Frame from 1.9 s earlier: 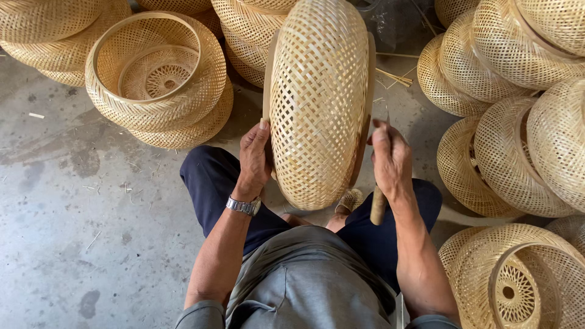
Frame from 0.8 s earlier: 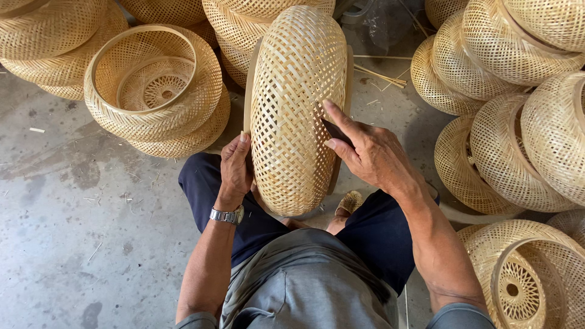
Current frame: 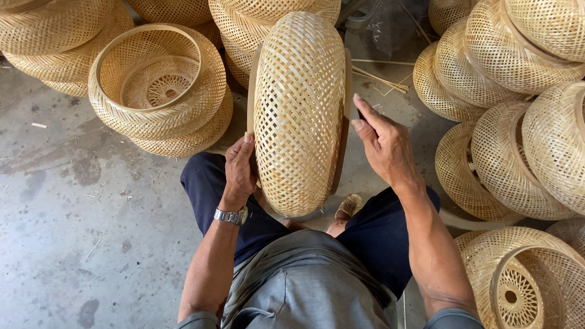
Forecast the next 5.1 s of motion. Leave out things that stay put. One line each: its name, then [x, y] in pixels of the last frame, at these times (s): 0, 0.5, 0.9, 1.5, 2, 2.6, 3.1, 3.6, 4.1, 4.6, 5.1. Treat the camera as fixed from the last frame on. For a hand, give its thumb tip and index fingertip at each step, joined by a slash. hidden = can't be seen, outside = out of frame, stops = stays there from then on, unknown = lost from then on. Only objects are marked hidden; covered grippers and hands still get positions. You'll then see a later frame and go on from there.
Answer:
woven bamboo basket: [299, 111] [298, 108] [285, 107] [278, 107] [278, 107] [283, 112] [288, 111] [298, 117] [302, 120] [307, 124] [320, 132]
knife with wooden handle: [384, 151] [343, 185] [337, 197] [336, 197] [337, 198] [359, 188] [375, 167] [396, 147] [405, 144] [407, 145] [405, 151]
left hand: [247, 137]/[261, 136] [254, 131]/[267, 127] [259, 139]/[273, 135] [261, 142]/[275, 141] [263, 143]/[277, 144] [262, 138]/[274, 139] [257, 133]/[271, 138] [270, 133]/[279, 147] [278, 134]/[285, 149] [282, 136]/[289, 148] [288, 138]/[291, 155]
right hand: [352, 118]/[356, 92] [314, 167]/[321, 130] [311, 161]/[323, 125] [314, 158]/[324, 132] [316, 158]/[327, 133] [336, 149]/[340, 124] [334, 158]/[333, 120] [332, 155]/[308, 119] [337, 153]/[309, 126] [337, 154]/[309, 136] [338, 163]/[318, 151]

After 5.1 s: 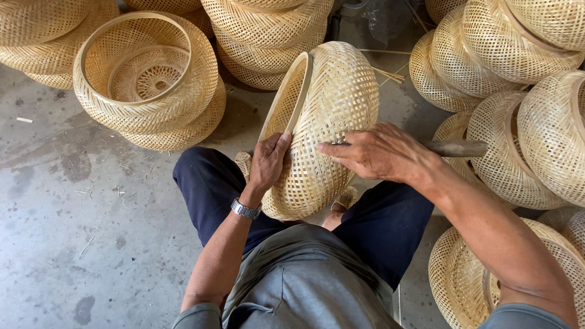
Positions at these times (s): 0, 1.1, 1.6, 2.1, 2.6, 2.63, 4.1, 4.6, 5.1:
knife with wooden handle: [407, 147] [411, 155] [415, 154] [409, 140] [408, 151] [409, 150] [416, 133] [417, 138] [416, 103]
right hand: [339, 160]/[318, 148] [341, 167]/[313, 141] [345, 159]/[316, 143] [353, 114]/[337, 94] [345, 149]/[328, 117] [344, 151]/[326, 119] [352, 138]/[318, 123] [338, 151]/[322, 140] [381, 82]/[381, 57]

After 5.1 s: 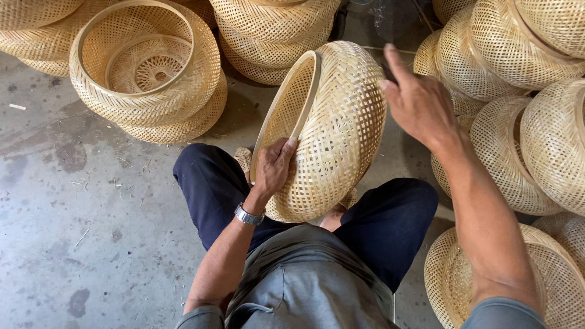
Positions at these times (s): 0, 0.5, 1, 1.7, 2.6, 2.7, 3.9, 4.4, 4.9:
woven bamboo basket: [319, 131] [335, 123] [344, 128] [340, 131] [334, 140] [333, 140] [334, 142] [333, 148] [333, 139]
knife with wooden handle: [422, 108] [430, 144] [445, 99] [449, 89] [449, 72] [450, 73] [453, 77] [454, 111] [428, 155]
left hand: [294, 140]/[296, 153] [279, 143]/[284, 156] [287, 148]/[293, 158] [294, 155]/[298, 162] [301, 157]/[305, 167] [301, 157]/[305, 169] [309, 162]/[311, 174] [316, 167]/[312, 177] [298, 154]/[302, 166]
right hand: [388, 84]/[390, 59] [421, 89]/[408, 103] [411, 76]/[398, 54] [405, 68]/[403, 44] [363, 70]/[361, 73] [371, 62]/[368, 63] [376, 90]/[379, 97] [392, 104]/[403, 122] [445, 98]/[412, 109]

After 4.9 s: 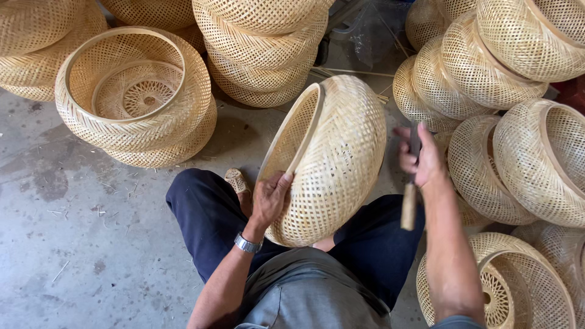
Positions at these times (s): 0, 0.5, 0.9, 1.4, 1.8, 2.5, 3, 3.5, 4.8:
woven bamboo basket: [323, 160] [320, 138] [307, 135] [297, 137] [293, 139] [302, 151] [316, 154] [321, 143] [285, 139]
knife with wooden handle: [412, 174] [364, 200] [352, 201] [350, 200] [350, 199] [358, 178] [367, 174] [373, 168] [348, 221]
left hand: [289, 176]/[293, 188] [264, 153]/[276, 156] [254, 149]/[267, 150] [245, 143]/[258, 145] [242, 139]/[254, 139] [249, 141]/[264, 142] [263, 160]/[272, 159] [268, 150]/[280, 152] [263, 150]/[277, 158]
right hand: [425, 120]/[395, 130] [359, 166]/[356, 178] [347, 167]/[340, 171] [342, 165]/[336, 159] [335, 169]/[332, 166] [347, 145]/[344, 145] [361, 136]/[358, 137] [370, 128]/[365, 127] [329, 181]/[336, 151]

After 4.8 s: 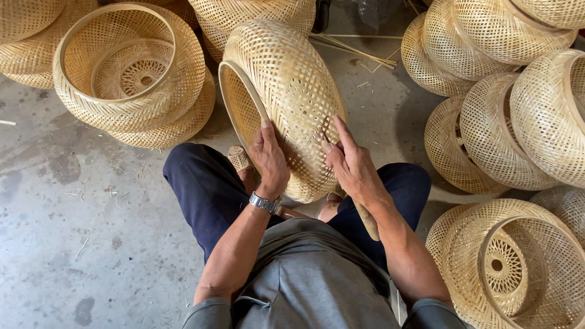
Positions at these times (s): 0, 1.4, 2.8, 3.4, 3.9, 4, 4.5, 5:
woven bamboo basket: [285, 110] [283, 113] [285, 114] [282, 110] [287, 117] [289, 118] [307, 124] [310, 119]
knife with wooden handle: [350, 187] [367, 185] [358, 171] [348, 170] [349, 161] [349, 159] [357, 147] [366, 144]
left hand: [264, 122]/[278, 129] [242, 123]/[255, 123] [242, 117]/[255, 118] [233, 104]/[243, 104] [237, 95]/[251, 94] [240, 97]/[252, 95] [255, 135]/[267, 133] [261, 126]/[273, 127]
right hand: [330, 147]/[336, 117] [364, 140]/[359, 130] [309, 160]/[294, 135] [327, 141]/[324, 144] [329, 133]/[327, 135] [329, 130]/[328, 132] [342, 114]/[339, 115] [353, 108]/[351, 111]

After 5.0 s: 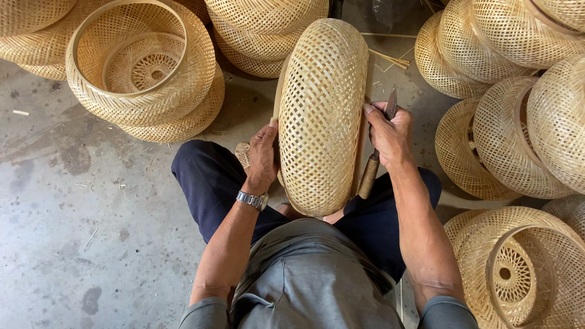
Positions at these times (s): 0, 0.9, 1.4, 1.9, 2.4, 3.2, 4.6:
woven bamboo basket: [322, 117] [316, 105] [307, 107] [313, 111] [326, 121] [293, 119] [286, 117]
knife with wooden handle: [378, 144] [381, 146] [368, 165] [374, 156] [386, 151] [376, 203] [368, 182]
left hand: [272, 123]/[284, 124] [279, 113]/[290, 115] [266, 93]/[278, 96] [277, 97]/[285, 93] [286, 117]/[302, 118] [274, 115]/[284, 110] [270, 125]/[281, 118]
right hand: [367, 107]/[364, 110] [375, 104]/[370, 110] [357, 129]/[351, 133] [366, 117]/[360, 119] [376, 110]/[370, 114] [390, 162]/[371, 158] [357, 136]/[358, 113]

